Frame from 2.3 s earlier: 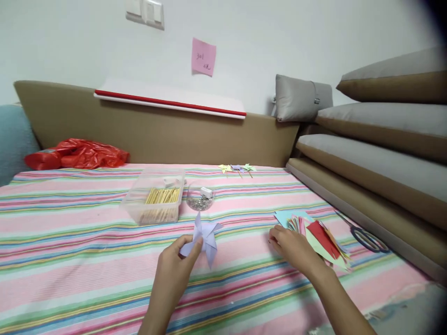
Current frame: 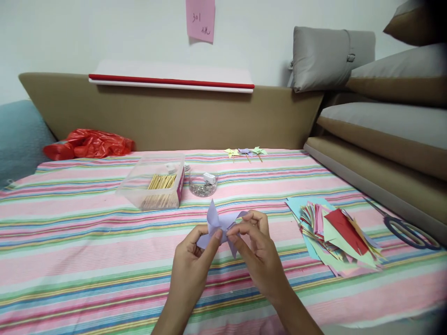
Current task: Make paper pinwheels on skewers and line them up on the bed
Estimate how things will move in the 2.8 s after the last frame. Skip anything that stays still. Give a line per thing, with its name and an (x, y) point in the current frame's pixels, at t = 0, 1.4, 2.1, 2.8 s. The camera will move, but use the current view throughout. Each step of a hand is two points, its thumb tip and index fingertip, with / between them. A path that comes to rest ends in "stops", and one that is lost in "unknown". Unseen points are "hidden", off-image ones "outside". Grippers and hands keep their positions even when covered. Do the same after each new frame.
left hand: (222, 232)/(222, 237) (225, 237)/(223, 243) (226, 237)/(223, 245) (225, 236)/(223, 247)
right hand: (234, 234)/(228, 236) (233, 231)/(239, 233) (233, 233)/(227, 231) (231, 232)/(228, 235)

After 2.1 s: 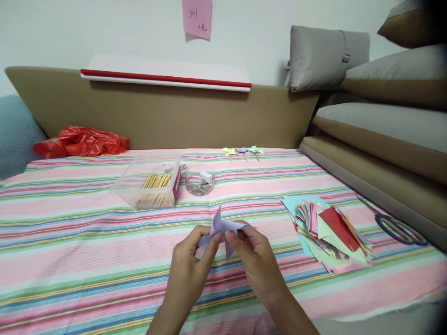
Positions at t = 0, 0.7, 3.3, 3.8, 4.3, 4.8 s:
purple paper pinwheel: (223, 232) (220, 232) (250, 229) (224, 216) (221, 230) (213, 229)
small metal pin: (224, 235) hidden (250, 229) (224, 214) (222, 227) (214, 229)
right hand: (228, 232)/(223, 230) (226, 231)/(223, 234) (256, 229)/(248, 226) (227, 215)/(224, 213) (229, 231)/(227, 219) (218, 230)/(218, 226)

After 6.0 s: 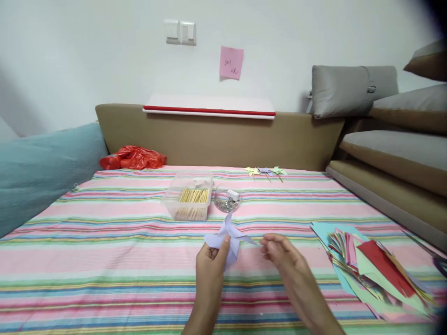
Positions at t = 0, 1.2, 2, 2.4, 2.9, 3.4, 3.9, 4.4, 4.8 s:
purple paper pinwheel: (229, 238) (197, 246) (227, 235) (254, 244) (260, 253) (272, 250) (275, 266) (268, 265) (266, 263)
wooden skewer: hidden hidden (243, 248) (252, 271) (261, 287) (262, 281) (251, 242) (261, 249) (261, 250)
left hand: (231, 237)/(229, 236) (194, 246)/(192, 256) (225, 234)/(227, 228) (255, 243)/(253, 248) (260, 252)/(259, 251) (250, 255)/(243, 255) (248, 245)/(236, 232) (256, 254)/(260, 248) (256, 256)/(254, 244)
right hand: (269, 243)/(263, 237) (180, 211)/(183, 208) (243, 256)/(250, 258) (268, 249)/(263, 238) (268, 251)/(265, 253) (279, 245)/(272, 241) (272, 262)/(270, 261) (277, 257)/(267, 256) (277, 255)/(267, 254)

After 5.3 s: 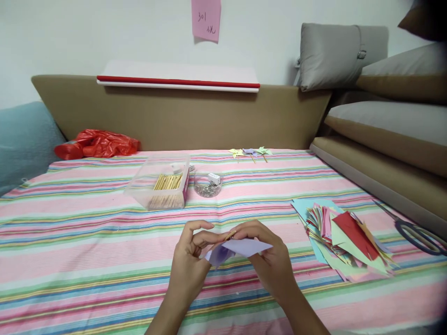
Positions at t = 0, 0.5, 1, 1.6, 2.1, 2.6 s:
purple paper pinwheel: (234, 249) (232, 252) (232, 252) (231, 231) (234, 222) (201, 203)
wooden skewer: (230, 237) (228, 240) hidden hidden (218, 248) (206, 240)
left hand: (227, 243)/(210, 229) (225, 247)/(209, 240) (220, 251)/(209, 246) (222, 243)/(223, 226) (226, 246)/(227, 257) (212, 230)/(213, 224)
right hand: (240, 243)/(235, 242) (240, 243)/(234, 244) (237, 246)/(234, 244) (237, 227)/(236, 227) (239, 220)/(240, 219) (213, 250)/(212, 259)

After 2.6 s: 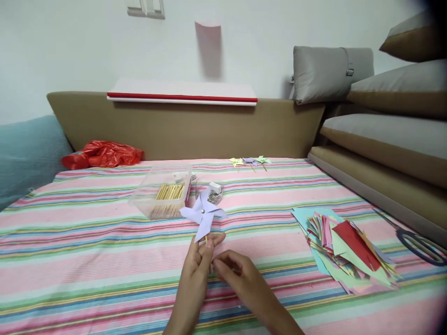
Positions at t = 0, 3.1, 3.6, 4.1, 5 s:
purple paper pinwheel: (203, 212) (279, 159) stops
wooden skewer: (208, 249) (283, 166) stops
slit purple paper square: hidden (392, 252) (367, 237) (370, 240) (381, 248)
left hand: (215, 239)/(216, 233) (259, 285)/(258, 293) (246, 301)/(245, 310) (258, 307)/(258, 316) (255, 309)/(255, 322)
right hand: (216, 260)/(214, 269) (377, 251)/(374, 238) (375, 241)/(358, 238) (362, 239)/(367, 233) (375, 241)/(368, 241)

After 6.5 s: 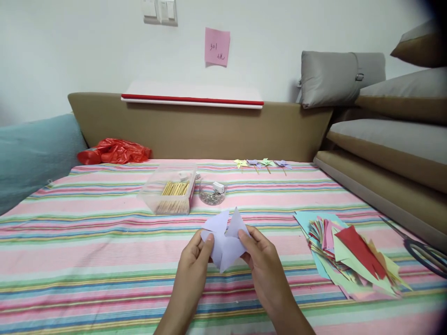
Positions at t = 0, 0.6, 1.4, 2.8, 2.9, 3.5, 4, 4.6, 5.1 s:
slit purple paper square: (226, 239) (221, 240) (224, 231) (239, 243) (239, 243) (229, 243) (224, 242) (214, 239) (220, 234)
left hand: (218, 234)/(222, 231) (223, 240)/(217, 222) (223, 244)/(221, 223) (234, 251)/(223, 231) (237, 252)/(232, 241) (227, 246)/(226, 255) (223, 243)/(224, 254) (215, 238)/(213, 242) (224, 243)/(225, 251)
right hand: (242, 228)/(233, 227) (239, 238)/(246, 227) (236, 244)/(233, 248) (239, 241)/(233, 240) (240, 239)/(234, 237) (235, 243)/(228, 239) (239, 241)/(244, 227) (226, 264)/(219, 266) (233, 249)/(231, 250)

